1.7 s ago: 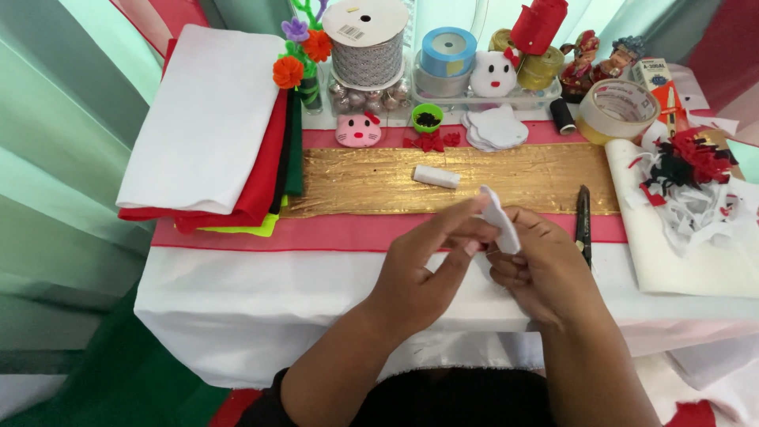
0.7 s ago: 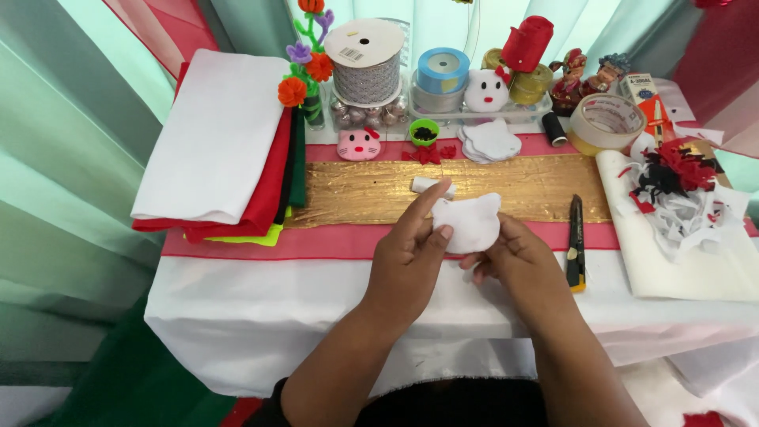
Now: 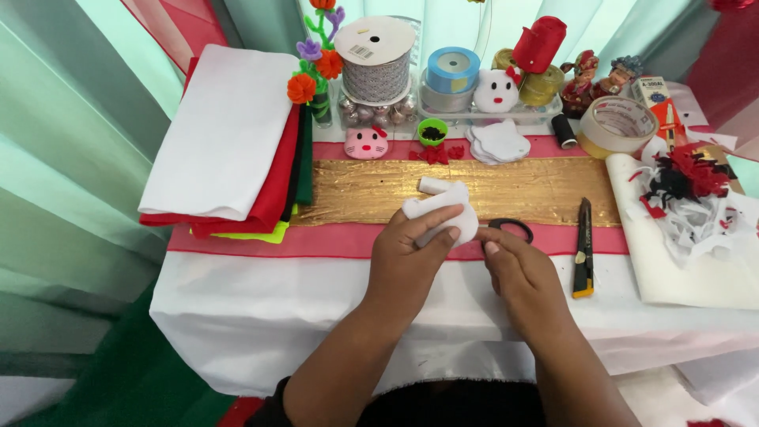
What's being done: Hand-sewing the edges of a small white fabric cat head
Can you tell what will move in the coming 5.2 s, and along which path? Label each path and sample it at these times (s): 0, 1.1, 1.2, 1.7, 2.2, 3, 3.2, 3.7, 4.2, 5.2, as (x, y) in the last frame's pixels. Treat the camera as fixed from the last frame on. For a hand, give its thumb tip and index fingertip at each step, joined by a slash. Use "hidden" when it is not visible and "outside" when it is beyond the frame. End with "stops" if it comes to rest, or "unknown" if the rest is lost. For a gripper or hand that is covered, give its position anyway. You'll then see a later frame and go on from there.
white felt cat head: (442, 215) (425, 202) (424, 202) (439, 208) (449, 213) (453, 217) (455, 219) (452, 218) (460, 222) (441, 210)
sewing needle with white thread: hidden hidden (453, 240) (473, 237) (474, 244) (475, 248) (474, 249) (472, 250) (482, 254) hidden
left hand: (453, 232)/(457, 205) (440, 221)/(434, 190) (440, 222)/(433, 189) (455, 232)/(446, 191) (463, 241)/(456, 200) (467, 244)/(461, 202) (468, 245)/(463, 203) (461, 243)/(461, 202) (471, 245)/(469, 205) (449, 233)/(448, 194)
right hand: (493, 244)/(468, 232) (460, 272)/(445, 265) (465, 268)/(456, 257) (484, 250)/(477, 246) (479, 253)/(474, 244) (477, 246)/(471, 248) (475, 247)/(471, 246) (481, 248)/(476, 242) (494, 259)/(501, 233) unknown

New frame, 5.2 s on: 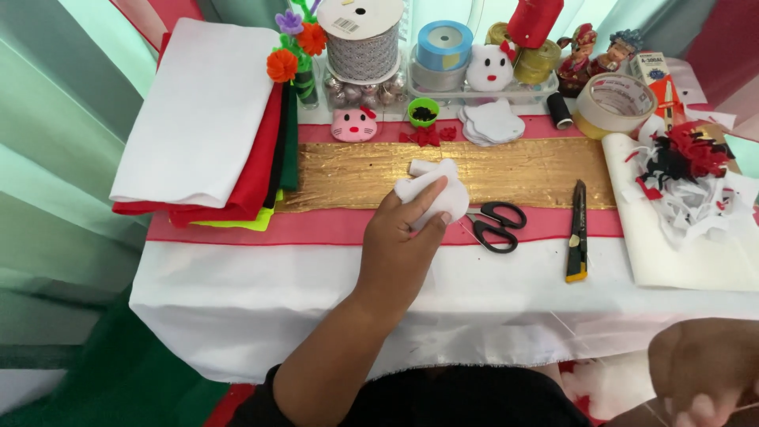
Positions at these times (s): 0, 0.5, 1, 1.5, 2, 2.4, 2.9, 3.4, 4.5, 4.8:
white felt cat head: (434, 195) (431, 195) (433, 197) (420, 194) (377, 183) (375, 182) (400, 187) (419, 191) (427, 197) (430, 200)
sewing needle with white thread: hidden hidden hidden (472, 248) (613, 256) (570, 276) (454, 229) (457, 229) stops
left hand: (443, 218)/(442, 177) (440, 214)/(435, 172) (445, 214)/(440, 183) (441, 215)/(436, 186) (411, 198)/(389, 165) (409, 196)/(386, 162) (429, 209)/(413, 171) (449, 221)/(435, 177) (455, 227)/(443, 185) (457, 230)/(446, 188)

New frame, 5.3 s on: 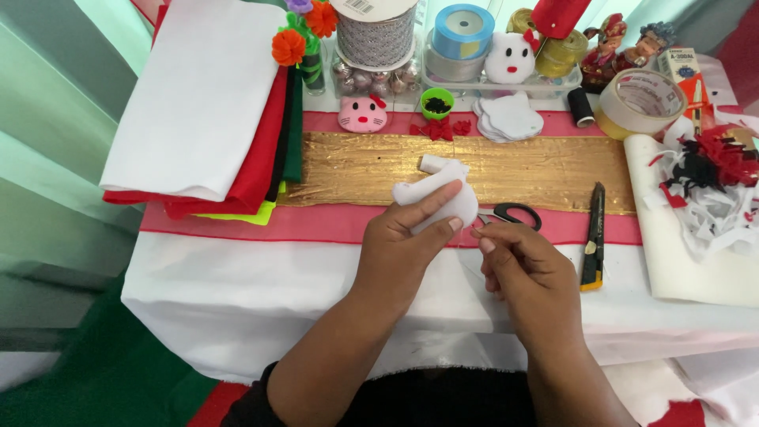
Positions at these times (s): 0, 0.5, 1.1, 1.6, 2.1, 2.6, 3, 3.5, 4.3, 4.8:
white felt cat head: (438, 200) (439, 201) (444, 205) (448, 209) (458, 212) (446, 203) stops
sewing needle with white thread: (473, 230) (472, 231) (471, 238) (472, 242) (477, 245) (470, 383) (428, 416) (415, 425) (504, 262) (477, 234)
left hand: (460, 222)/(455, 184) (462, 223)/(457, 186) (465, 231)/(463, 191) (467, 236)/(466, 195) (477, 236)/(476, 202) (462, 225)/(461, 190) (461, 223)/(460, 186) (463, 223)/(460, 187) (466, 222)/(460, 188) (466, 226)/(468, 197)
right hand: (487, 242)/(478, 235) (484, 244)/(475, 236) (481, 242)/(476, 238) (484, 246)/(490, 224) (488, 250)/(483, 237) (497, 388)/(485, 388) (428, 424)/(423, 424) outside (512, 278)/(499, 270) (486, 238)/(477, 223)

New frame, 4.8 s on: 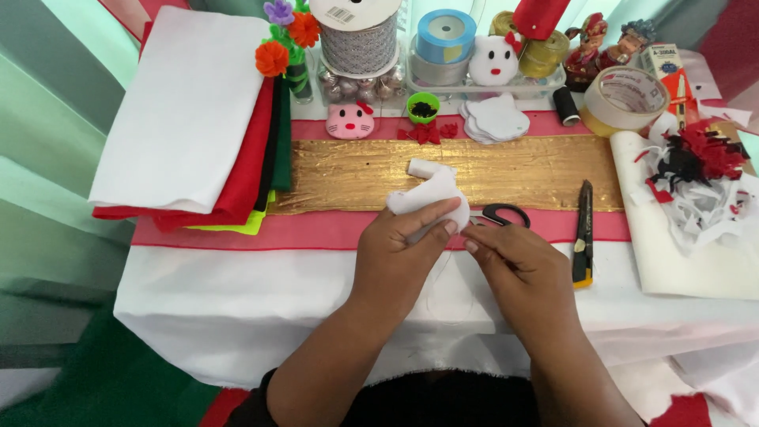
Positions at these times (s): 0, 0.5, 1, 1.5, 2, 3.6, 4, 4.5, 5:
white felt cat head: (431, 204) (431, 206) (432, 208) (439, 212) (449, 217) (457, 214) (464, 222) (447, 214) (426, 208)
sewing needle with white thread: (463, 236) (461, 236) (460, 239) (465, 242) (464, 245) hidden hidden (738, 259) (465, 238)
left hand: (451, 228)/(452, 200) (453, 230)/(454, 202) (453, 230)/(455, 201) (456, 234)/(460, 206) (463, 241)/(472, 213) (460, 238)/(474, 207) (469, 245)/(481, 209) (462, 234)/(467, 205) (453, 231)/(455, 202)
right hand: (471, 240)/(462, 225) (469, 237)/(461, 227) (471, 241)/(460, 231) (467, 241)/(467, 226) (468, 247)/(468, 237) outside outside outside/(754, 244) (474, 249)/(469, 239)

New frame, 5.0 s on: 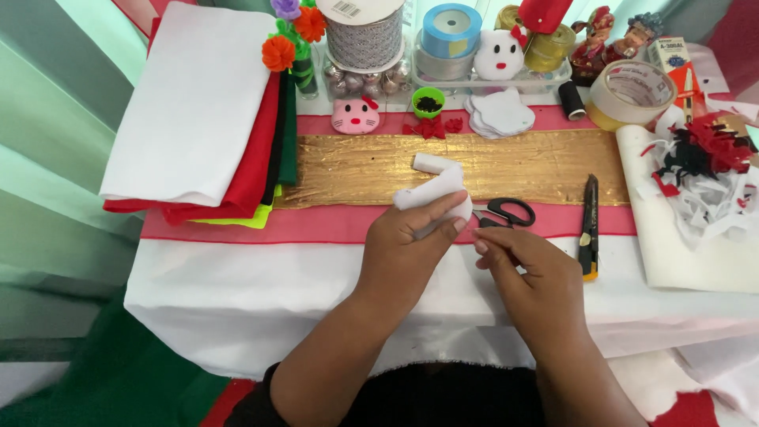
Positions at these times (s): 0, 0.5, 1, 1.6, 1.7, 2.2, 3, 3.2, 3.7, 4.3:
white felt cat head: (435, 200) (444, 205) (429, 196) (356, 181) (352, 183) (359, 184) (373, 186) (417, 197) (437, 202) (442, 205)
sewing needle with white thread: (473, 231) (476, 234) (507, 234) (674, 225) (666, 226) (676, 221) (675, 221) (598, 236) (469, 232) (471, 233)
left hand: (462, 224)/(463, 195) (464, 230)/(469, 198) (454, 218)/(454, 186) (384, 192)/(378, 171) (380, 191)/(373, 172) (387, 196)/(379, 175) (403, 198)/(403, 184) (440, 213)/(444, 189) (460, 225)/(462, 191) (466, 226)/(467, 192)
right hand: (483, 242)/(477, 232) (487, 240)/(478, 231) (521, 235)/(523, 226) (678, 226)/(676, 224) (670, 224)/(670, 224) (667, 220)/(672, 224) (663, 223)/(674, 226) (606, 232)/(612, 226) (480, 238)/(471, 228) (484, 239)/(473, 235)

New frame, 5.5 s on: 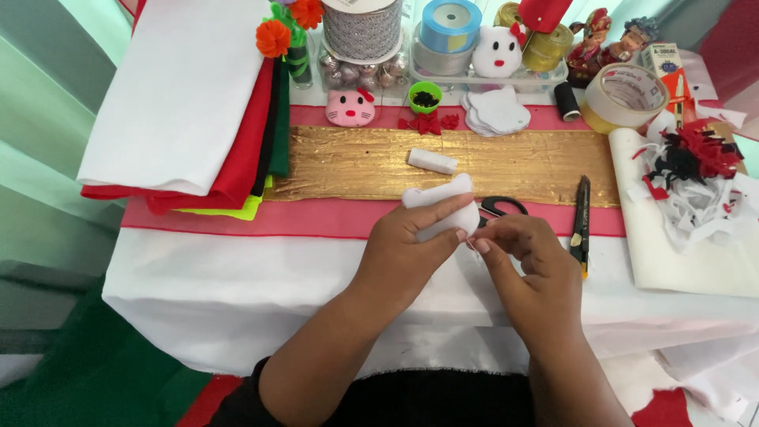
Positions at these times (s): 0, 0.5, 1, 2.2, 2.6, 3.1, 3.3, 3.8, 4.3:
white felt cat head: (444, 208) (451, 212) (452, 214) (446, 211) (447, 213) (451, 219) stops
sewing needle with white thread: (471, 240) (570, 245) hidden (475, 243) (474, 244) (477, 249) (479, 246) (476, 248) (606, 247)
left hand: (463, 234)/(469, 193) (456, 239)/(478, 202) (454, 240)/(479, 203) (470, 234)/(472, 197) (470, 236)/(473, 198) (470, 238)/(478, 203) (470, 239)/(479, 201) (478, 248)/(487, 208) (467, 246)/(482, 207)
right hand: (480, 236)/(481, 227) (580, 251)/(580, 248) outside (484, 244)/(477, 235) (484, 247)/(476, 237) (490, 246)/(476, 242) (492, 247)/(488, 235) (483, 248)/(482, 245) (628, 245)/(622, 244)

